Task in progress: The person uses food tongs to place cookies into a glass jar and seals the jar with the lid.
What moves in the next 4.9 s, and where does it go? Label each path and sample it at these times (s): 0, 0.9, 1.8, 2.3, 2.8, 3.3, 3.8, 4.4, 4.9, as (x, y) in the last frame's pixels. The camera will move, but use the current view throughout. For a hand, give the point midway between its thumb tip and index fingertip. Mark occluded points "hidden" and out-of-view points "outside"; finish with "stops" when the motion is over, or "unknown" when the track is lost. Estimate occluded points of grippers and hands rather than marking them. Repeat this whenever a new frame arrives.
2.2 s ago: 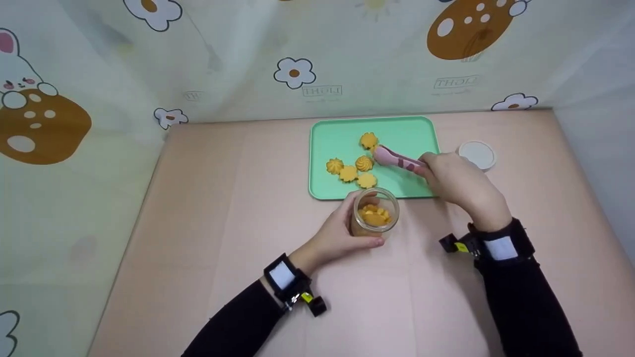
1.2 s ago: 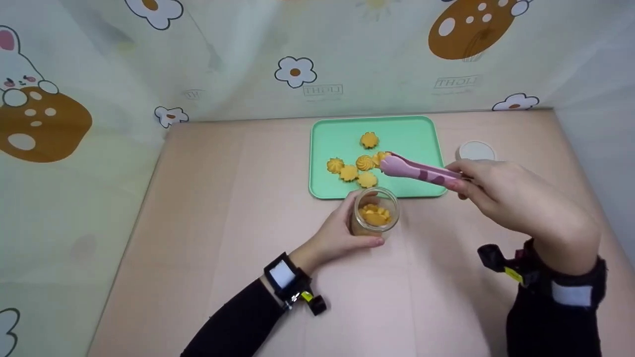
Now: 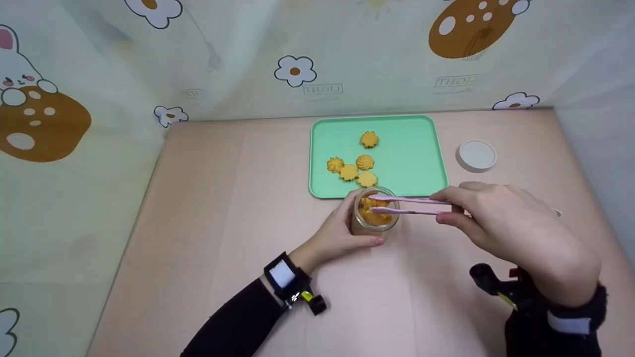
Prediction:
pink food tongs: (433, 206) (428, 204) (426, 182) (420, 146) (410, 143) (401, 152) (399, 158) (399, 159) (406, 154)
right hand: (431, 216) (426, 211) (428, 194) (422, 157) (409, 149) (401, 157) (397, 165) (399, 167) (406, 162)

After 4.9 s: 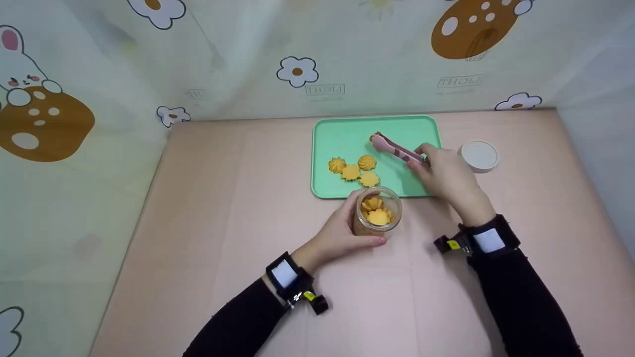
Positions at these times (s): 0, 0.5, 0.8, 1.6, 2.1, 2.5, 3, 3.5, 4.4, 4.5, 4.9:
pink food tongs: (408, 155) (428, 140) (441, 148) (436, 197) (429, 206) (425, 207) (424, 210) (426, 202) (431, 176) (431, 175) (414, 172)
yellow flower-shaped cookie: (377, 140) (388, 119) (395, 129) (380, 194) (374, 205) stops
right hand: (408, 163) (431, 150) (442, 159) (439, 208) (433, 217) (426, 217) (425, 219) (427, 211) (434, 187) (435, 185) (416, 180)

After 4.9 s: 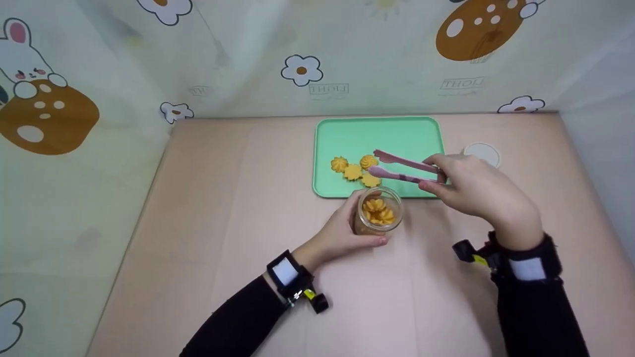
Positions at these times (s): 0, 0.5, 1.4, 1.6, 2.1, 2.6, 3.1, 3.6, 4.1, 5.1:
pink food tongs: (417, 173) (406, 167) (402, 171) (402, 171) (405, 170) (411, 166) (425, 158) (440, 169) (442, 203) (438, 211)
yellow swirled cookie: (369, 162) (369, 162) (369, 161) (369, 161) (371, 159) (374, 154) (380, 143) (380, 151) (378, 197) (379, 207)
right hand: (418, 180) (403, 174) (401, 179) (401, 179) (404, 176) (409, 173) (428, 168) (445, 181) (440, 215) (437, 221)

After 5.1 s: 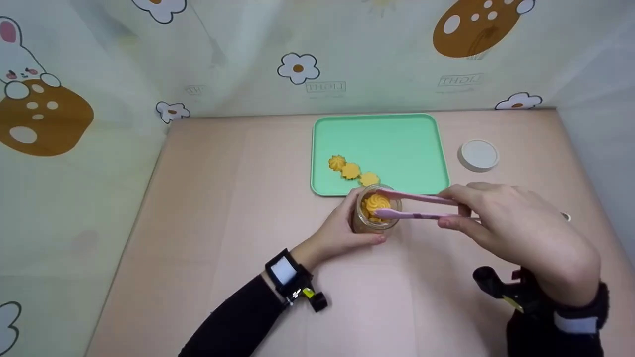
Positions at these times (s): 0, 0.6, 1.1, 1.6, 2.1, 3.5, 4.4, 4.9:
pink food tongs: (437, 208) (437, 203) (436, 180) (428, 168) (416, 175) (408, 185) stops
yellow swirled cookie: (377, 205) (369, 212) (369, 212) (369, 215) stops
right hand: (436, 218) (437, 212) (439, 190) (431, 179) (413, 182) (406, 193) (410, 193) (412, 189)

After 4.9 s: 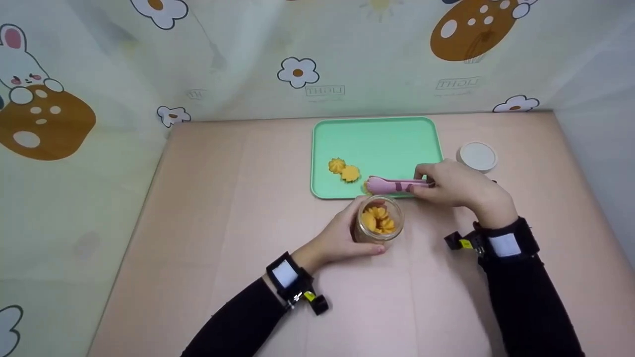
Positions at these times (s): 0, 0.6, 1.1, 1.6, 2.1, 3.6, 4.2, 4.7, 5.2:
pink food tongs: (410, 185) (426, 173) (438, 189) (436, 205) (435, 211) (406, 166) (388, 171) (386, 176) (384, 181)
yellow flower-shaped cookie: (370, 185) (377, 170) (380, 186) (377, 204) (378, 210) (385, 223) stops
right hand: (411, 192) (430, 182) (442, 201) (441, 216) (439, 220) (404, 174) (387, 176) (384, 181) (384, 186)

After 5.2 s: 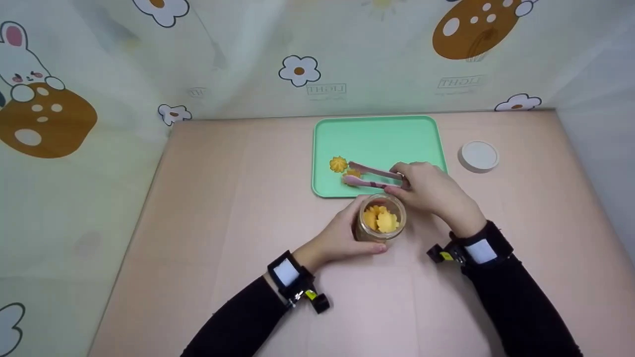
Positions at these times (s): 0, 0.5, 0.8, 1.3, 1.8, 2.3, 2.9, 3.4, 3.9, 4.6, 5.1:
pink food tongs: (385, 179) (387, 180) (387, 183) (386, 178) (408, 157) (430, 172) (441, 195) (433, 207) (433, 213) (433, 203) (426, 169)
yellow flower-shaped cookie: (351, 176) (350, 177) (350, 181) (346, 176) (359, 152) (372, 173) (380, 198) (376, 212) (376, 216) (383, 217) (383, 217)
right hand: (386, 185) (388, 187) (388, 190) (388, 183) (412, 166) (439, 181) (449, 205) (443, 214) (441, 220) (438, 213) (431, 180)

